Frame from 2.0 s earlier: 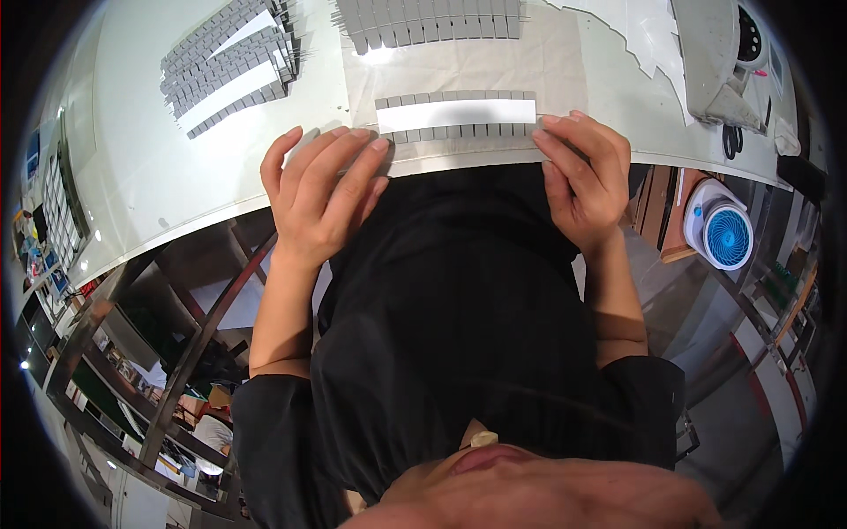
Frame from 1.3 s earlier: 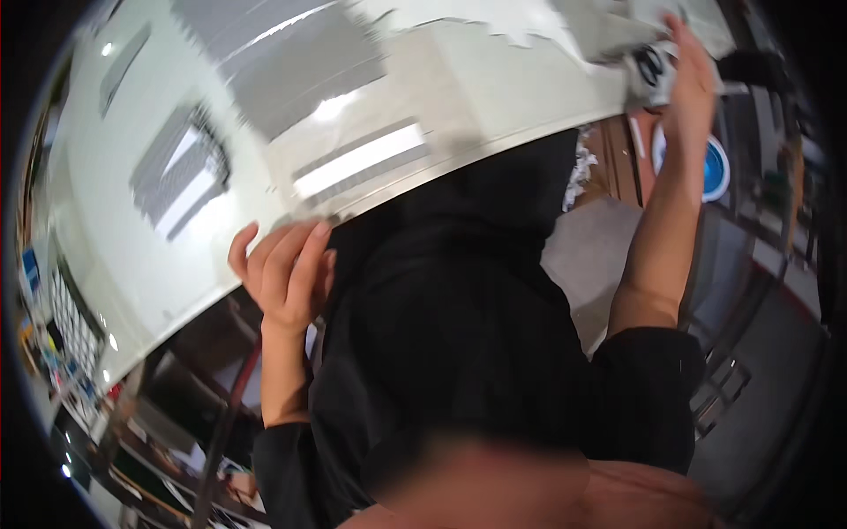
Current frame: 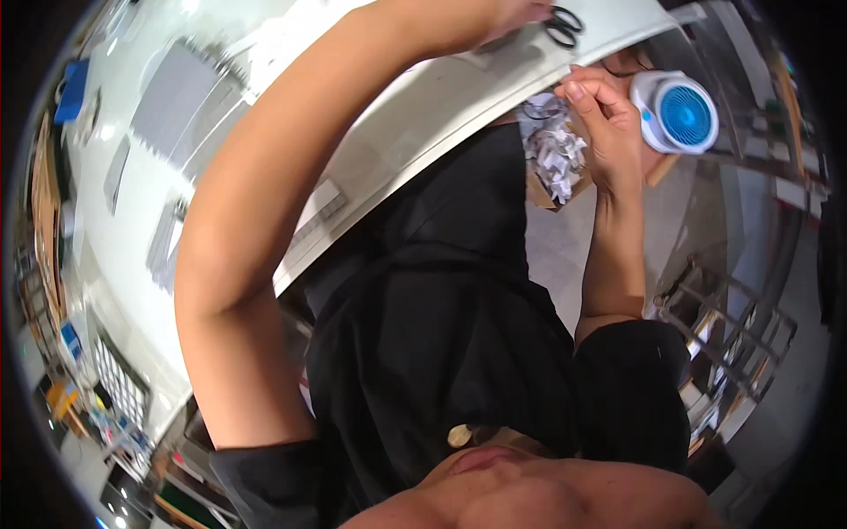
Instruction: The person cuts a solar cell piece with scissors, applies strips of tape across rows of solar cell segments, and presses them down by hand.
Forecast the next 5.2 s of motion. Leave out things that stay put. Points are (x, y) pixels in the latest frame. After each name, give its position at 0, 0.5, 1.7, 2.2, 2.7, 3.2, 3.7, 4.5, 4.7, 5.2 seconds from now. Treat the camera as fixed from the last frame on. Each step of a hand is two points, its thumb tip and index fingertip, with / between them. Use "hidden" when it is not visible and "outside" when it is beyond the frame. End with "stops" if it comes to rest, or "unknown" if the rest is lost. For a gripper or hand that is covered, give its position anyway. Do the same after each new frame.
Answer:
solar cell row with white strip: (322, 208) (322, 208) (322, 208) (309, 212) (309, 210) (309, 211) (310, 237) (186, 274) stops
row of gray solar cell segments: (273, 160) (273, 160) (273, 160) (273, 160) (273, 160) (273, 160) (273, 160) (273, 160) (273, 155) (295, 179)
row of gray solar cell segments: hidden hidden hidden hidden hidden hidden hidden (250, 151) (250, 151) (265, 175)
piece of clear tape: (553, 50) (548, 69) (307, 209) (307, 209) (311, 209) hidden hidden hidden hidden hidden
left hand: (531, 12)/(529, 7) (495, 74)/(495, 67) (289, 244)/(253, 230) (290, 242)/(258, 228) (318, 265)/(309, 251) (321, 261)/(306, 240) (331, 252)/(295, 230) (266, 276)/(231, 268) (285, 274)/(257, 264) (295, 266)/(270, 251)
right hand: (564, 87)/(553, 91) (548, 104)/(538, 95) (356, 188)/(343, 167) (354, 186)/(339, 170) (343, 244)/(314, 237) (392, 186)/(368, 175) (395, 163)/(380, 152) (333, 183)/(301, 163) (313, 194)/(286, 166) (335, 216)/(304, 189)

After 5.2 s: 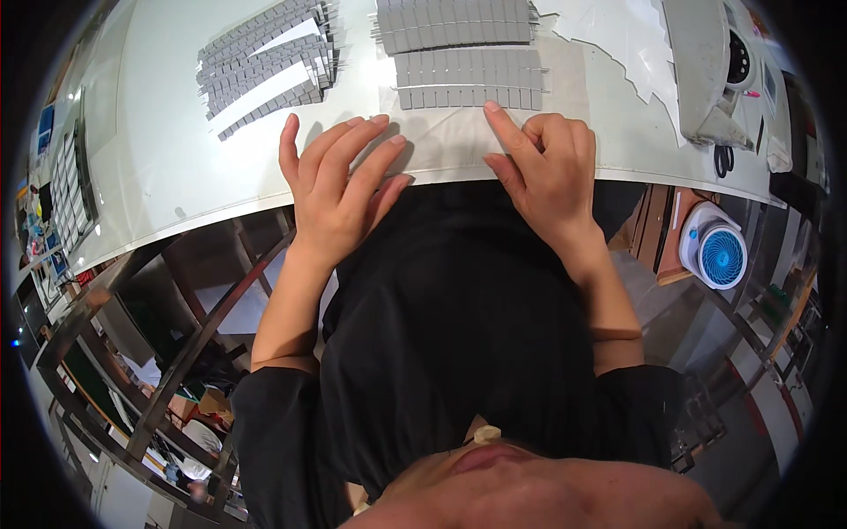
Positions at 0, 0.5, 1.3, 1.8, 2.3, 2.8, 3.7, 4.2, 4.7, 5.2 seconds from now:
row of gray solar cell segments: (470, 90) (479, 93) (425, 92) (448, 99) (449, 99) (478, 101) (477, 104) (478, 118) (478, 141) (475, 141)
row of gray solar cell segments: (467, 65) (484, 65) (479, 77) (479, 77) (479, 77) (479, 77) (479, 77) (474, 82) stops
left hand: (400, 173)/(399, 142) (429, 165)/(428, 108) (411, 155)/(413, 102) (425, 165)/(424, 108) (419, 160)/(425, 109) (387, 159)/(382, 117) (408, 148)/(410, 82) unknown
right hand: (486, 155)/(486, 110) (482, 163)/(487, 119) (429, 121)/(442, 70) (446, 131)/(455, 77) (441, 126)/(452, 75) (472, 171)/(470, 129) (476, 172)/(472, 136) (478, 178)/(474, 144) (461, 203)/(457, 169) (441, 197)/(430, 157)

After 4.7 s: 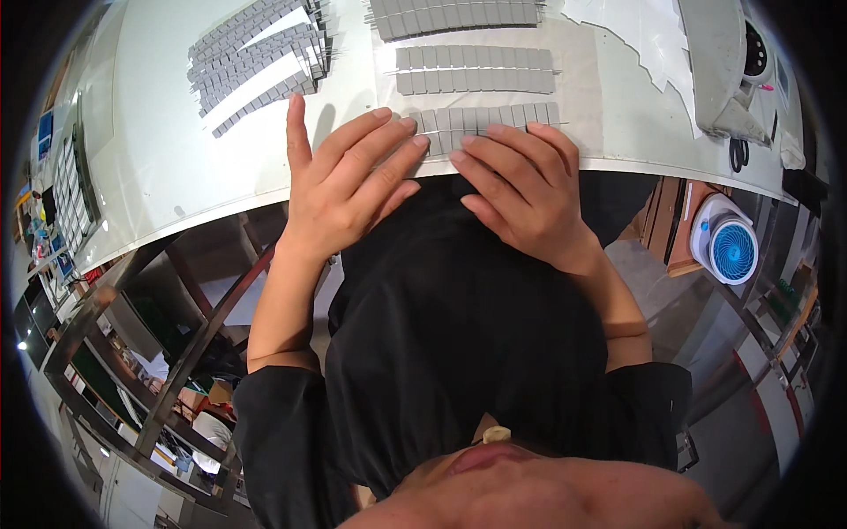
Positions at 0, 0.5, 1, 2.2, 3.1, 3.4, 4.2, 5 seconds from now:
left hand: (418, 180)/(417, 138) (411, 175)/(410, 131) (405, 175)/(410, 136) (422, 183)/(431, 139) (444, 185)/(463, 146) (449, 185)/(467, 149) (450, 180)/(475, 147) (472, 180)/(480, 134)
right hand: (467, 195)/(462, 159) (446, 187)/(433, 146) (447, 188)/(432, 146) (457, 193)/(452, 152) (485, 193)/(485, 156) (500, 195)/(499, 158) (496, 194)/(495, 157) (492, 196)/(491, 156)

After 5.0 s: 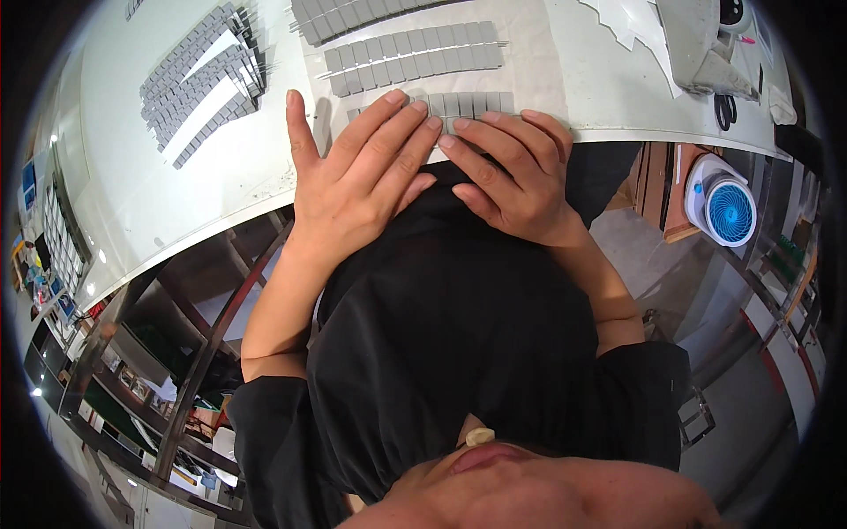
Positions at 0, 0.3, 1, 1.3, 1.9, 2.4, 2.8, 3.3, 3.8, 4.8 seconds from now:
left hand: (430, 171)/(431, 121) (426, 173)/(432, 124) (418, 177)/(421, 134) (443, 297)/(457, 285) (462, 423)/(478, 436) (434, 311)/(446, 320) (392, 170)/(407, 132) (391, 172)/(407, 132) (379, 178)/(395, 139) (356, 185)/(360, 147)
right hand: (451, 185)/(445, 143) (480, 180)/(475, 137) (512, 160)/(514, 122) (518, 155)/(516, 126) (529, 143)/(518, 119) (518, 155)/(512, 126) (434, 185)/(428, 145) (434, 182)/(429, 143) (424, 183)/(418, 145) (431, 190)/(420, 156)

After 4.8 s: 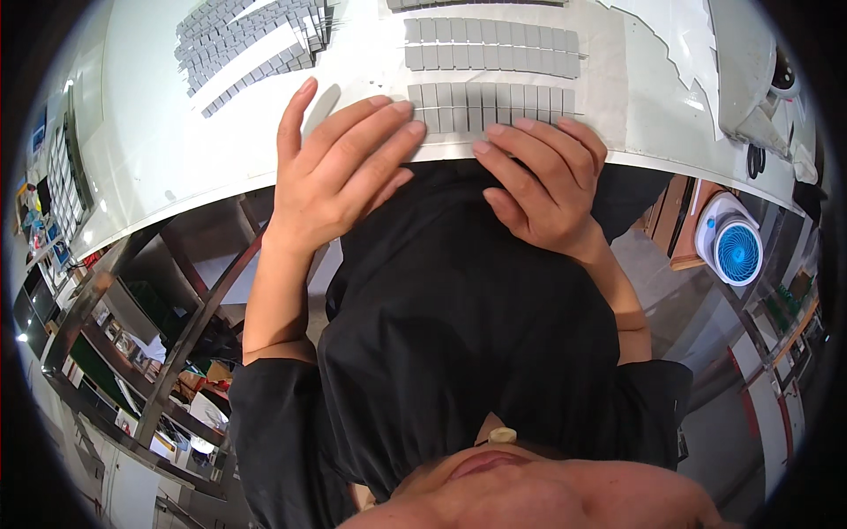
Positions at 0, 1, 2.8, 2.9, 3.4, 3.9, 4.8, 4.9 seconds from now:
white paper strip: hidden hidden hidden hidden (702, 101) (696, 124) (491, 242) (486, 240)
white paper strip: hidden hidden hidden hidden (672, 73) (664, 94) stops
right hand: (485, 185)/(479, 149) (451, 181)/(447, 135) (602, 168)/(600, 141) (645, 145)/(644, 123) (643, 122)/(656, 102) (692, 152)/(694, 146) (546, 246)/(552, 249) (547, 242)/(550, 244)

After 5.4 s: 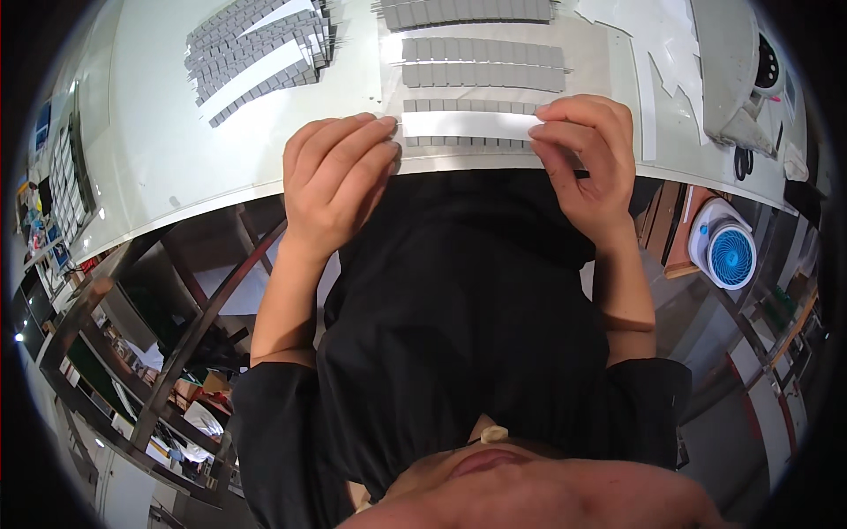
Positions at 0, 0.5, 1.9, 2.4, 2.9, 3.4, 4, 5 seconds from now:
left hand: (384, 155)/(387, 144) (391, 153)/(406, 131) (395, 162)/(407, 140) (450, 167)/(471, 148) (452, 167)/(472, 146) (447, 169)/(474, 148) (455, 166)/(479, 149) (502, 168)/(521, 153)

